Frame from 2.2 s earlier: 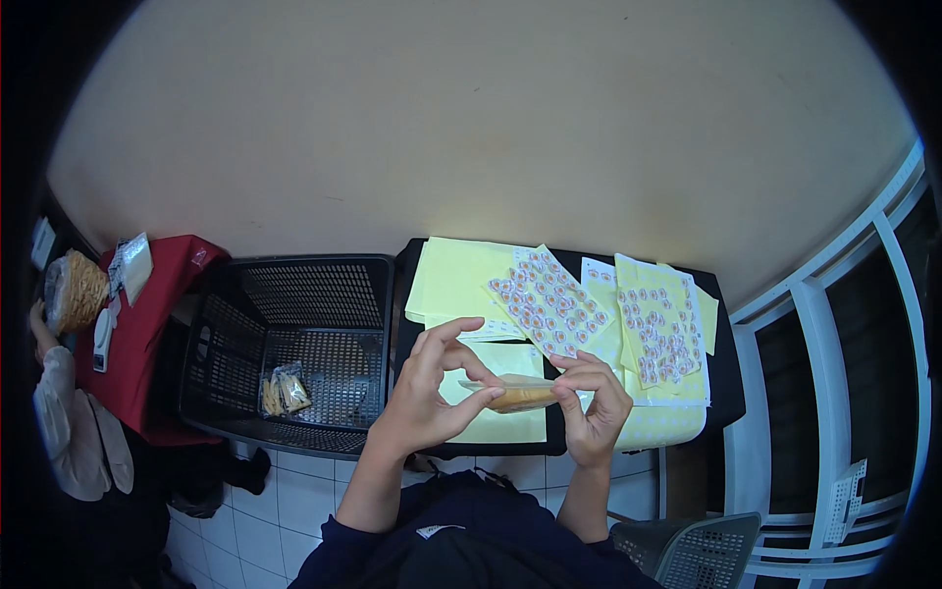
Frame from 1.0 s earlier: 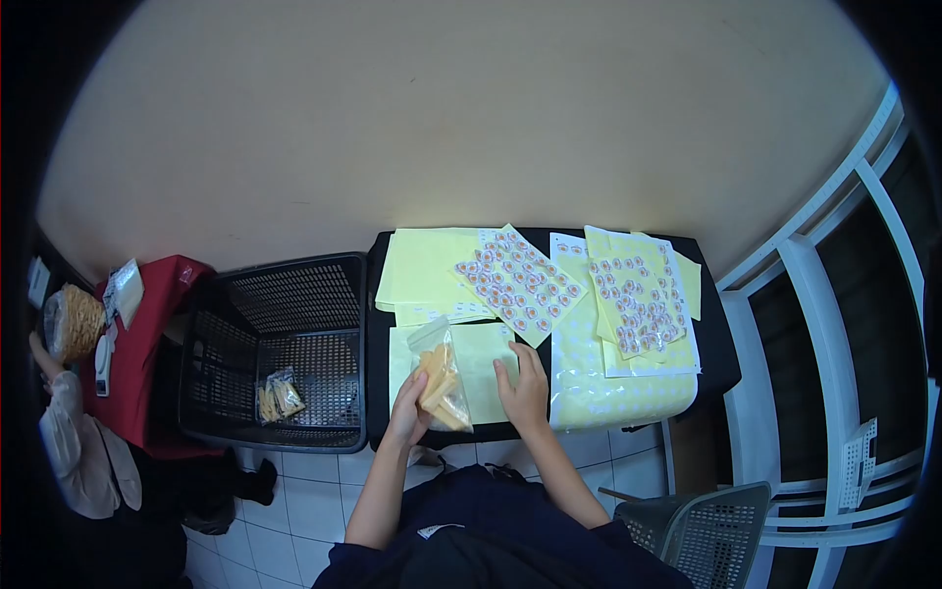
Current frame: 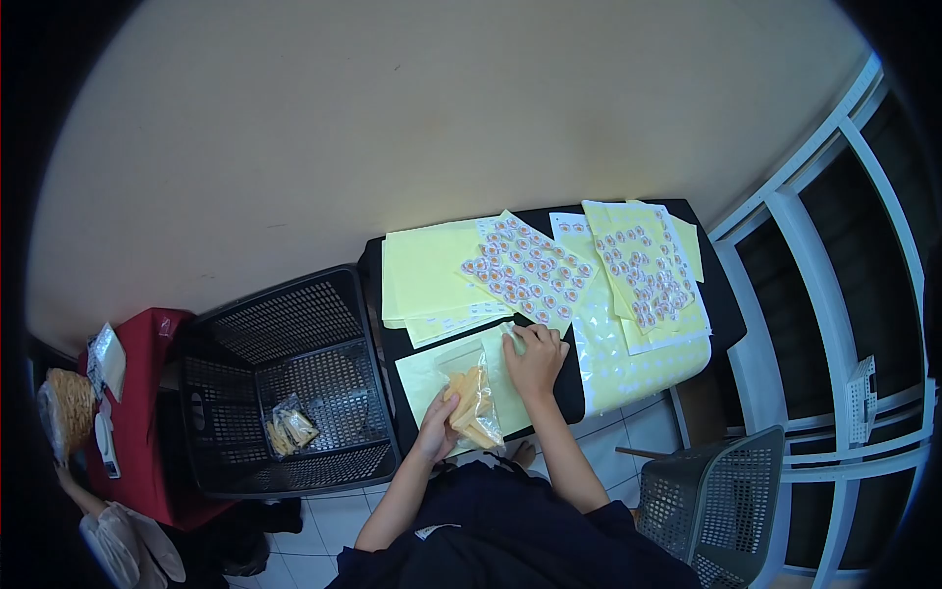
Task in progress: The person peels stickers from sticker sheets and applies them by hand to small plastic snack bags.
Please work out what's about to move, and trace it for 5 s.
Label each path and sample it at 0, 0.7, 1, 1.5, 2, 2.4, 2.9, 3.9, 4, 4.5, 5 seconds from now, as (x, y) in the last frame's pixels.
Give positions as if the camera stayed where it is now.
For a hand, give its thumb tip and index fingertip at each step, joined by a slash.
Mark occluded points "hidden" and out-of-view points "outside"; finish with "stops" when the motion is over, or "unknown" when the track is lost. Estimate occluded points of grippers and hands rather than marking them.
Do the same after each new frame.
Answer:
clear bag of yellow snack sticks: (473, 401) (503, 378) (535, 371) (560, 372) (544, 381) (528, 378) (485, 391) (473, 388) (472, 387) (473, 387) (490, 385)
small white label sticker: (508, 330) (514, 360) (517, 370) hidden hidden hidden hidden (439, 367) (439, 366) (440, 366) (453, 360)
left hand: (455, 394)/(463, 379) (511, 402)/(483, 359) (543, 410)/(512, 367) (564, 419)/(528, 373) (549, 412)/(516, 365) (532, 411)/(501, 365) (475, 397)/(460, 364) (460, 391)/(458, 365) (461, 392)/(459, 365) (460, 391)/(459, 365) (477, 387)/(466, 364)
right hand: (510, 338)/(518, 331) (525, 364)/(530, 360) (531, 388)/(537, 380) (550, 396)/(552, 389) (528, 406)/(528, 388) (506, 408)/(512, 384) (567, 310)/(563, 300) (553, 266)/(551, 266) (553, 266)/(550, 264) (554, 271)/(553, 266) (552, 262)/(555, 258)

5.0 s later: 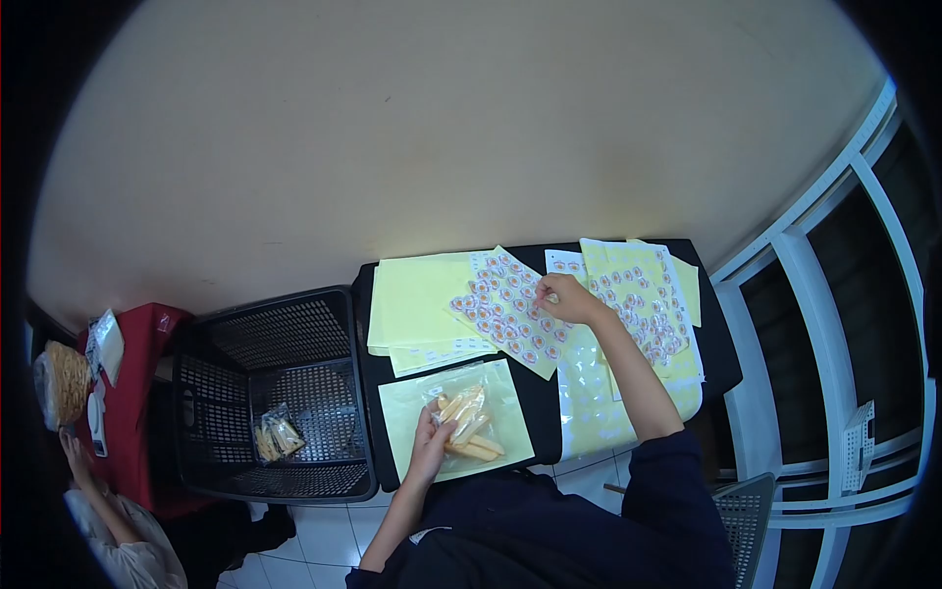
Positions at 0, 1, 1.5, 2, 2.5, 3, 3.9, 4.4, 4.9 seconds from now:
clear bag of yellow snack sticks: (467, 421) (480, 436) (479, 442) (465, 396) (476, 405) (491, 408) (582, 428) (656, 454) (714, 539)
small white label sticker: (434, 392) hidden hidden (435, 385) (439, 395) (459, 389) (566, 395) hidden hidden
round pink logo sticker: (549, 297) (485, 418) (474, 426) (470, 408) (486, 418) (496, 420) (580, 434) (654, 462) (717, 537)
left hand: (452, 422)/(445, 398) (464, 411)/(472, 389) (478, 425)/(468, 388) (470, 417)/(442, 379) (483, 424)/(463, 402) (491, 425)/(475, 397) (581, 424)/(575, 409) (659, 447)/(650, 439) (660, 473)/(651, 446)
right hand: (541, 302)/(543, 299) (484, 413)/(460, 385) (483, 420)/(459, 388) (483, 423)/(496, 419) (494, 429)/(504, 424) (502, 429)/(514, 424) (590, 439)/(638, 401) (656, 467)/(701, 436) (716, 539)/(726, 545)

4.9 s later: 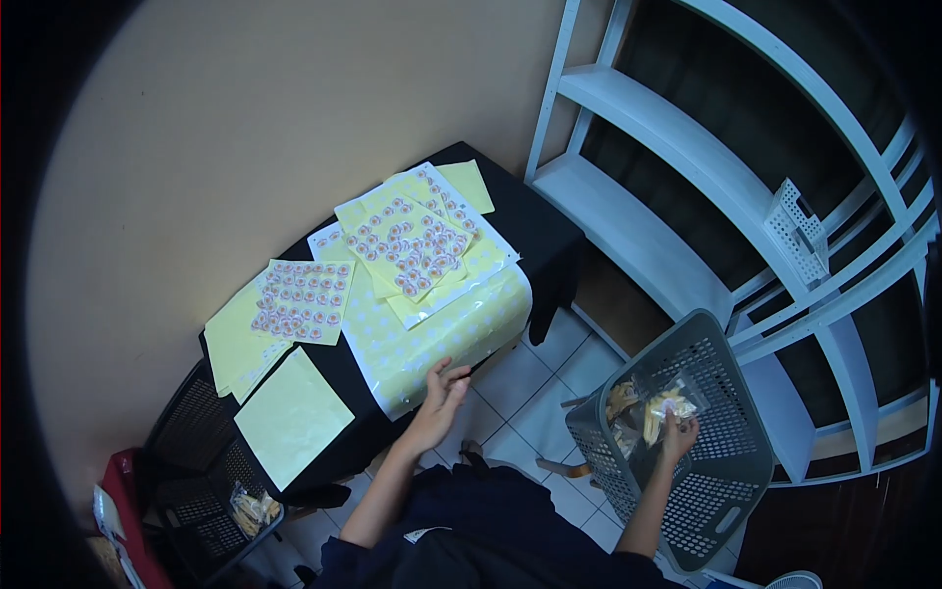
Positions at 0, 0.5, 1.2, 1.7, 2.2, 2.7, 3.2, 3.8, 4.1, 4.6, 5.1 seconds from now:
clear bag of yellow snack sticks: (268, 508) (268, 508) (268, 508) (268, 508) (247, 491) (190, 496) (219, 449) (206, 449) (213, 438) (202, 449) (211, 449)
left hand: (459, 381)/(451, 357) (355, 418)/(345, 400) (216, 518)/(207, 518) (263, 514)/(261, 518) (236, 484)/(236, 485) (160, 472)/(160, 471) (193, 444)/(195, 420) (182, 431)/(173, 416) (210, 440)/(194, 415) (215, 452)/(202, 427) (218, 448)/(206, 418)
right hand: (669, 411)/(689, 411) (665, 399)/(682, 394) (241, 508)/(228, 502) (235, 490)/(228, 487) (233, 498)/(225, 494) (188, 474)/(177, 443) (210, 420)/(211, 419) (202, 418)/(200, 410) (199, 412)/(201, 398) (176, 430)/(174, 414) (183, 432)/(181, 424)

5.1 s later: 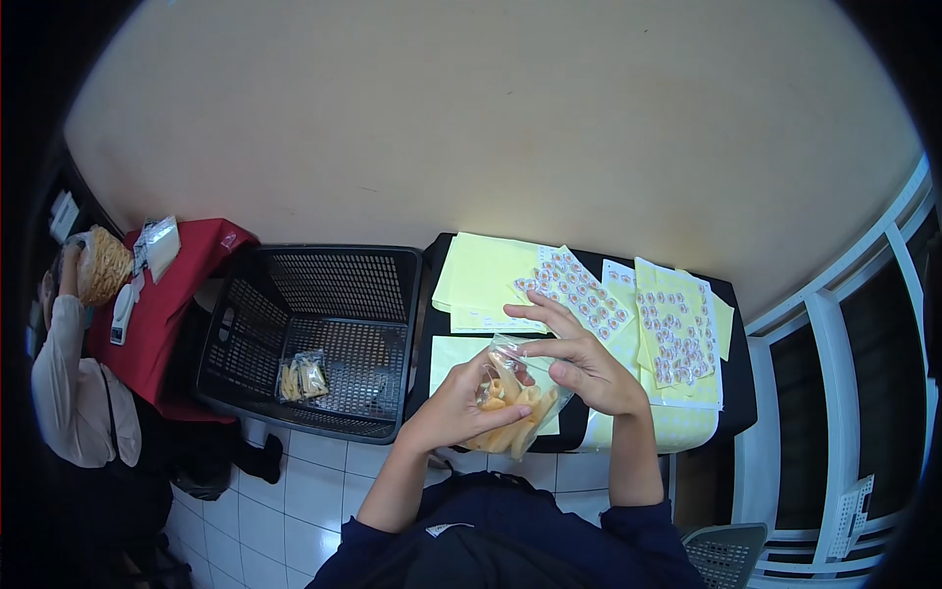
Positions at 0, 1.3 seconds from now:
left hand: (530, 409)/(523, 365) (508, 378)/(513, 370)
right hand: (538, 380)/(511, 357) (538, 378)/(540, 370)

